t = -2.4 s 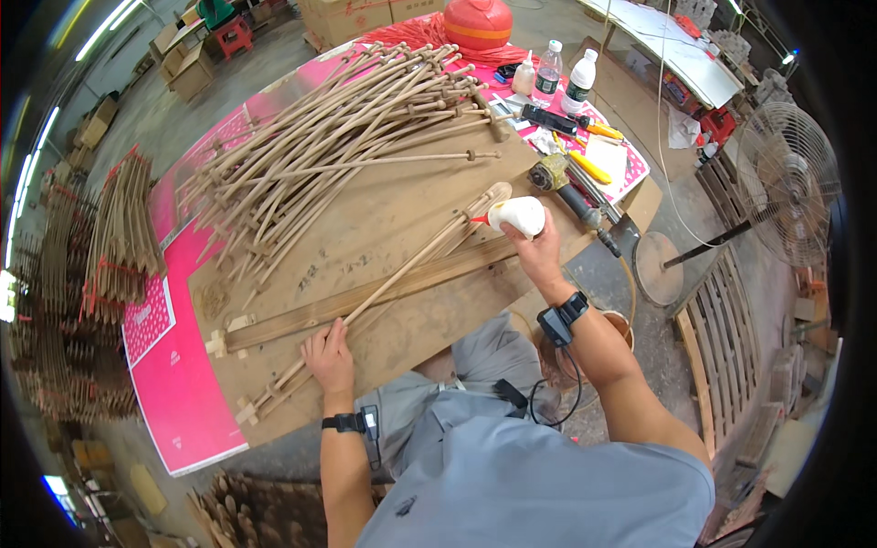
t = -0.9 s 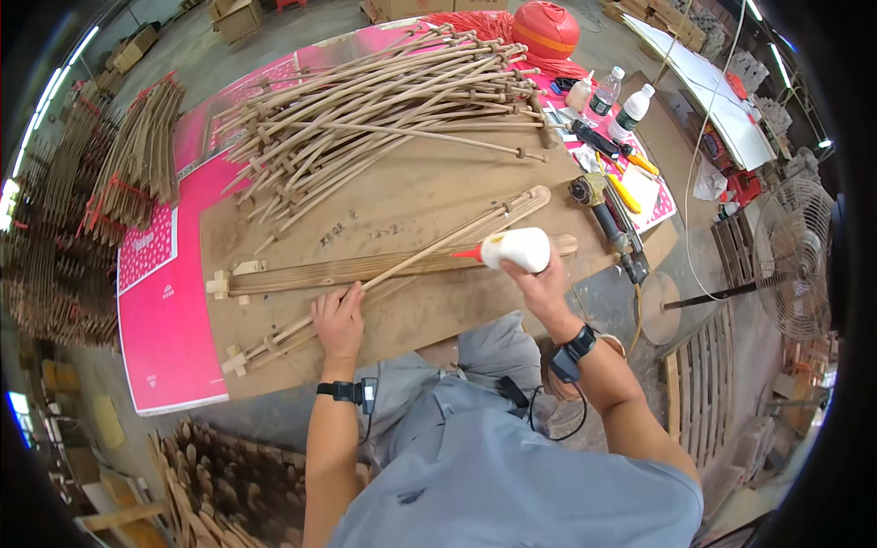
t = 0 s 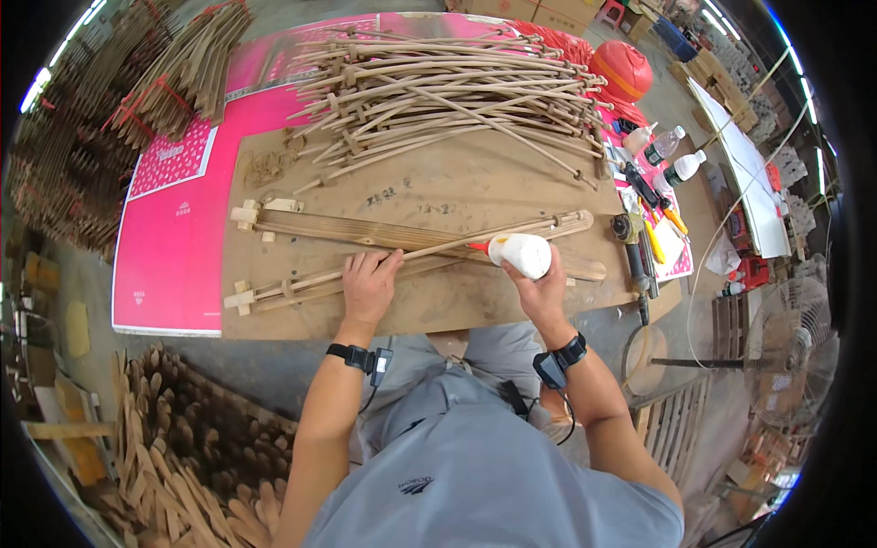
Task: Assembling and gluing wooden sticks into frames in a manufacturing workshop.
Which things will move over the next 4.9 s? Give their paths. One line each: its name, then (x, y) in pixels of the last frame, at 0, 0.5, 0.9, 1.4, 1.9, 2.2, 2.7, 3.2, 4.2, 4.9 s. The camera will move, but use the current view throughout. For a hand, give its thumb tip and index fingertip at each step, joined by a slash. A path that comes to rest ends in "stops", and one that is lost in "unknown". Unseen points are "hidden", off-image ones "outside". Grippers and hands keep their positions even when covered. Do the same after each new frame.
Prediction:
white glue bottle with red nozzle: (519, 253) (518, 259) (399, 286) (331, 301) (328, 296) (331, 297) (339, 287) (493, 263) (493, 286) (493, 286)
left hand: (400, 264)/(399, 254) (402, 264)/(401, 253) (409, 270)/(410, 251) (412, 273)/(413, 242) (403, 278)/(401, 243) (412, 274)/(406, 242) (415, 262)/(409, 238) (405, 259)/(405, 247) (382, 267)/(385, 256) (388, 269)/(392, 259)
right hand: (504, 264)/(524, 243) (508, 272)/(526, 246) (403, 305)/(411, 264) (346, 314)/(332, 280) (344, 304)/(329, 276) (348, 302)/(334, 273) (353, 294)/(346, 264) (509, 254)/(487, 258) (579, 284)/(550, 312) (608, 264)/(620, 254)

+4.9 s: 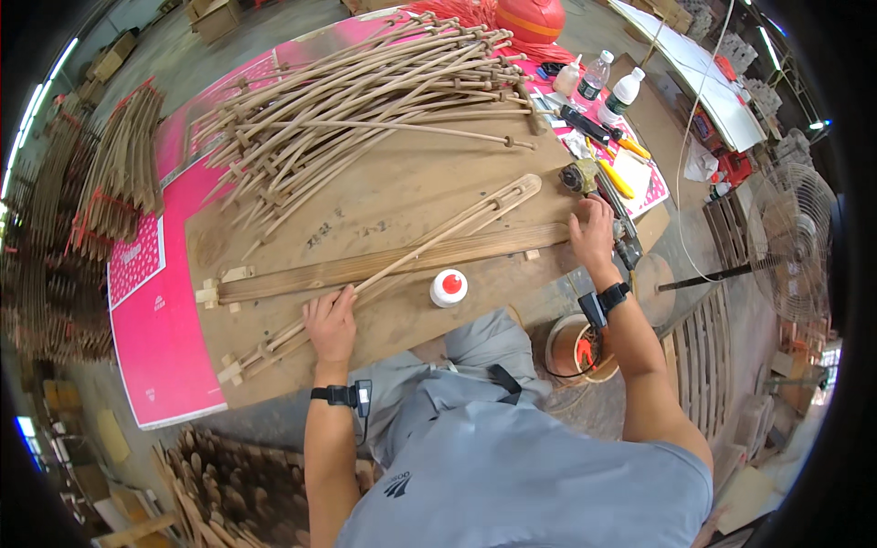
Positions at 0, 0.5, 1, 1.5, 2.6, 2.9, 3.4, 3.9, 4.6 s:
yellow pneumatic nail gun: (595, 196) (591, 184) (534, 194) (460, 225) (439, 231) (425, 236) (452, 212) (586, 190) (595, 203)
left hand: (351, 299)/(351, 289) (358, 298)/(354, 290) (359, 299)/(355, 291) (364, 298)/(358, 289) (366, 296)/(361, 286) (368, 295)/(363, 285) (364, 294)/(360, 284) (360, 290)/(346, 274) (310, 153)/(303, 136)
right hand: (574, 217)/(583, 203) (587, 200)/(599, 177) (540, 214)/(542, 197) (476, 248)/(473, 227) (454, 252)/(453, 236) (446, 257)/(446, 240) (465, 236)/(468, 213) (596, 213)/(595, 182) (533, 272)/(530, 248)

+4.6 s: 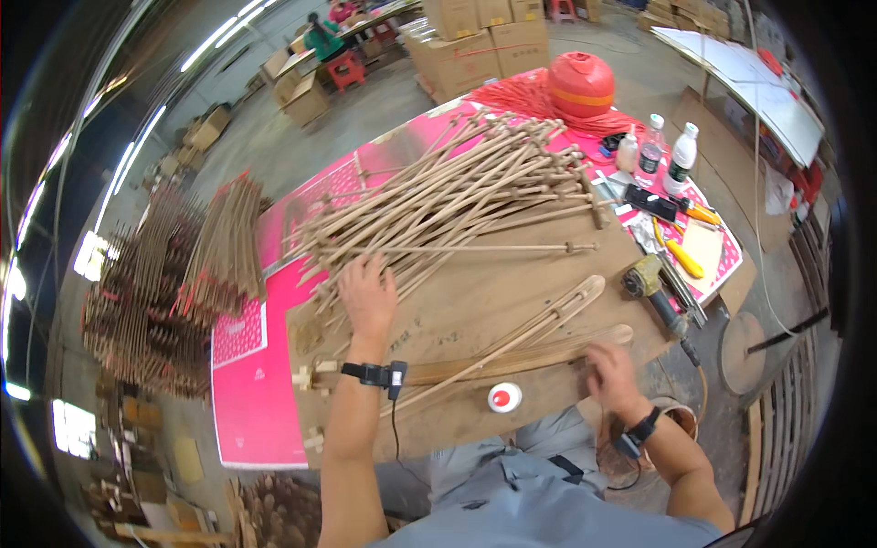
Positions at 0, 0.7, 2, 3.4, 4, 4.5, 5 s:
thin wooden stick with spacers: (469, 248) (469, 248) (469, 248) (442, 298) (457, 361) (450, 361) (448, 359)
left hand: (387, 272)/(379, 257) (362, 243)/(359, 239) (387, 324)/(383, 314) (418, 309)/(421, 322) (407, 373)/(408, 366) (419, 369)/(422, 363) (434, 369)/(435, 358)
right hand: (597, 370)/(592, 348) (555, 382)/(550, 366) (565, 374)/(559, 360) (568, 381)/(562, 367) (571, 371)/(565, 358) (592, 346)/(592, 328) (601, 340)/(597, 327)

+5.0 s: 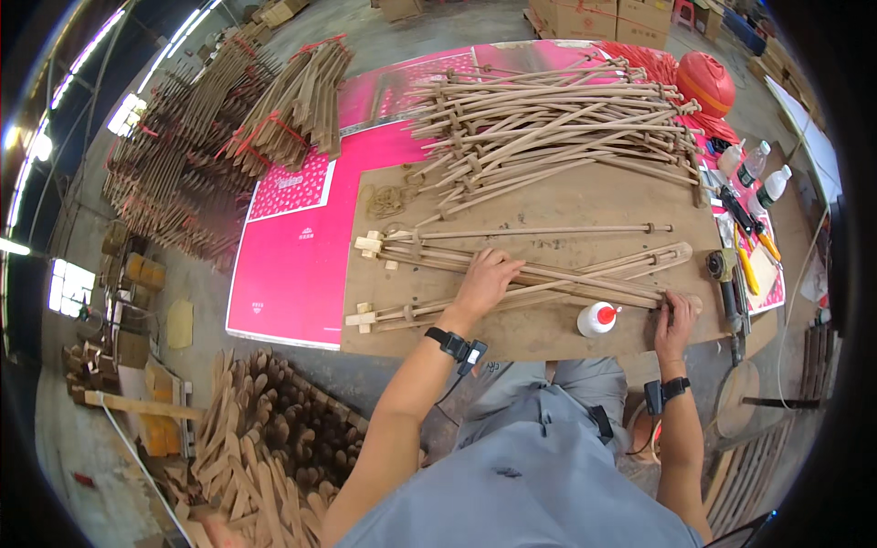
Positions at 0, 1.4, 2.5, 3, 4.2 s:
white glue bottle with red nozzle: (598, 319) (598, 319) (670, 310) (704, 344) (694, 328)
thin wooden stick with spacers: (528, 271) (550, 276) stops
right hand: (667, 308)/(669, 294) (626, 338)/(621, 334) (667, 314)/(655, 303) (677, 345)/(707, 338) (671, 327)/(694, 322)

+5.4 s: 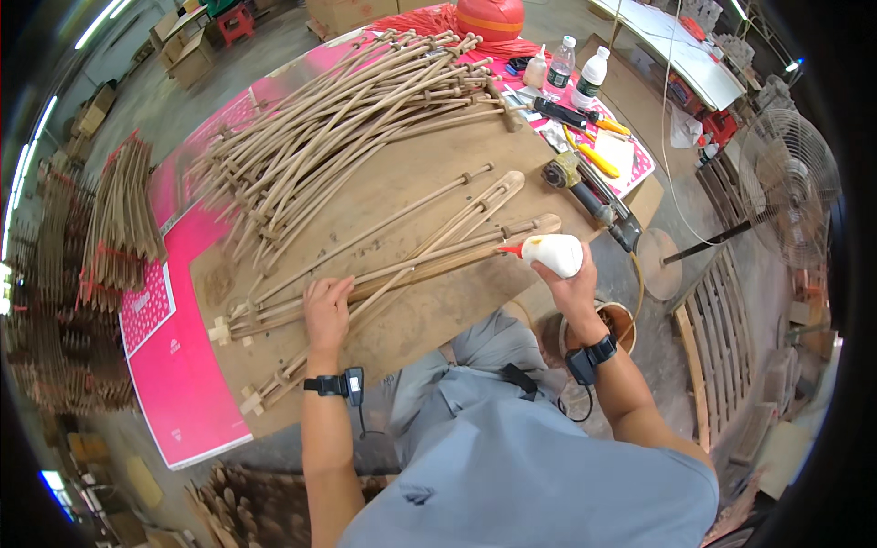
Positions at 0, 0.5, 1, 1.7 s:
white glue bottle with red nozzle: (551, 253) (491, 267) (464, 269) (468, 266)
right hand: (535, 264)/(559, 243) (471, 286)/(494, 252) (447, 286)/(472, 253) (451, 283)/(471, 251)

